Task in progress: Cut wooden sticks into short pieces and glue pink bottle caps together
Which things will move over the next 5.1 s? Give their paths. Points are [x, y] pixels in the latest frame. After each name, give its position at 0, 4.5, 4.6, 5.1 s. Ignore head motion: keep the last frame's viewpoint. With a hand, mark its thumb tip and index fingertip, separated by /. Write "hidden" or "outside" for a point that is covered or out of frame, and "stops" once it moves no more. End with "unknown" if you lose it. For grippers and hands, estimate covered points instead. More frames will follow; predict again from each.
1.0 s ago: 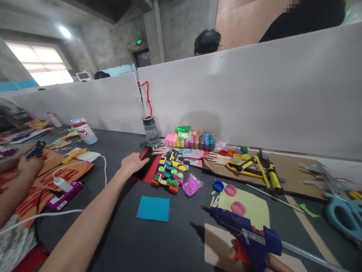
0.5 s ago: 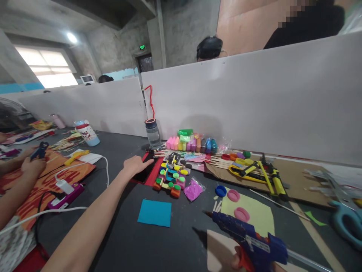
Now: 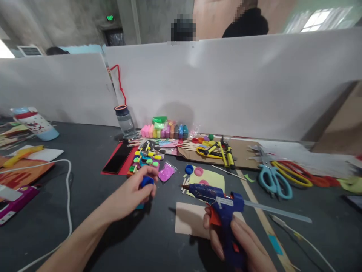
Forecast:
blue bottle cap: [147, 182] [171, 217] stops
left hand: [154, 184]/[156, 176] [169, 213]/[176, 210] [170, 215]/[176, 210] [170, 217]/[175, 207]

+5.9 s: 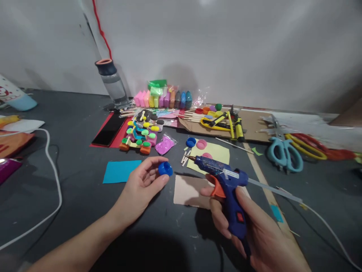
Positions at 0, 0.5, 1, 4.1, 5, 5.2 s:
blue hot glue gun: [227, 179] [218, 180] [209, 186] hidden hidden hidden
blue bottle cap: [165, 169] [159, 173] [125, 180] hidden hidden hidden
left hand: [171, 172]/[167, 161] [162, 177]/[162, 165] [129, 183]/[129, 168] unknown
right hand: [233, 183]/[208, 196] [224, 185]/[194, 191] [219, 209]/[173, 196] unknown

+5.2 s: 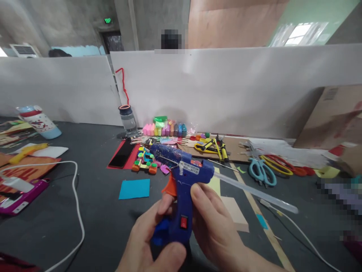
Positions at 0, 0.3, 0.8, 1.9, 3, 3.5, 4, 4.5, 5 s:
blue hot glue gun: [187, 174] [188, 171] [185, 179] [186, 179] [186, 180] [183, 181] [185, 183] [184, 181] [187, 176]
blue bottle cap: hidden [171, 224] hidden hidden [163, 228] [162, 235] [160, 243] [165, 236] [153, 211]
right hand: [190, 181]/[173, 187] [193, 185]/[174, 184] [189, 193]/[174, 201] [191, 188]/[175, 206] [190, 191]/[179, 196] [189, 199]/[169, 198] [189, 200]/[167, 212] [185, 190]/[162, 190] [187, 184]/[168, 182]

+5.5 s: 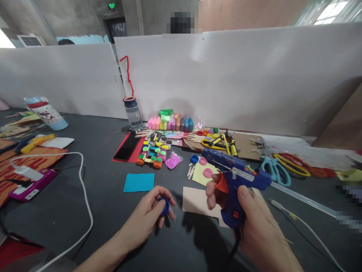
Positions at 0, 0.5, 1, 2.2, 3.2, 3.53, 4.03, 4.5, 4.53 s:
blue hot glue gun: [236, 178] [242, 184] [176, 182] [158, 175] [162, 176] [160, 178] [164, 176] [164, 173] [164, 172]
blue bottle cap: [163, 207] [168, 195] [164, 197] stops
left hand: [169, 196]/[173, 201] [170, 194]/[172, 194] [134, 179]/[134, 173] [135, 186]/[134, 177] [135, 186]/[134, 177] [135, 186]/[135, 177] [134, 186]/[134, 177] [133, 181]/[132, 179] [132, 179]/[132, 179]
right hand: [232, 181]/[212, 184] [239, 185]/[220, 194] [173, 184]/[175, 203] [148, 178]/[166, 197] [153, 179]/[166, 193] [148, 179]/[166, 196] [155, 179]/[167, 193] [153, 175]/[163, 193] [154, 174]/[162, 192]

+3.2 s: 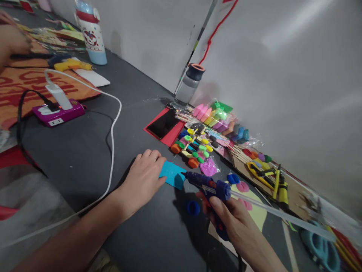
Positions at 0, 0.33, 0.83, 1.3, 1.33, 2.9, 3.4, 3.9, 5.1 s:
blue hot glue gun: [212, 191] [210, 192] [212, 190] [221, 191] [224, 192] [225, 213] [224, 212] [220, 209] [208, 184]
left hand: [163, 176]/[165, 164] [163, 176]/[165, 164] [163, 175]/[166, 164] [167, 171]/[166, 167] [168, 169]/[166, 168] [230, 248]/[230, 221] [227, 244]/[225, 235] [227, 244]/[222, 234] outside
right hand: [208, 194]/[201, 209] [205, 192]/[202, 212] [208, 193]/[201, 208] [213, 190]/[203, 209] [216, 191]/[202, 207] unknown

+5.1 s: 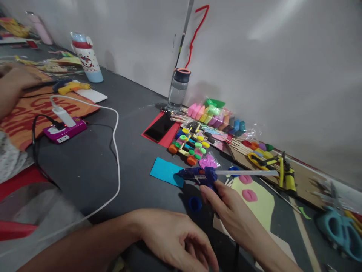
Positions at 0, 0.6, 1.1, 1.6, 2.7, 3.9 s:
blue hot glue gun: [204, 178] [205, 179] [206, 181] [207, 182] [217, 186] [208, 187]
left hand: outside outside outside outside outside/[216, 267] outside/[215, 268]
right hand: [200, 182]/[207, 197] [201, 184]/[210, 200] [201, 185]/[208, 204] [201, 191]/[204, 204] [215, 187]/[202, 198] [207, 193]/[198, 200]

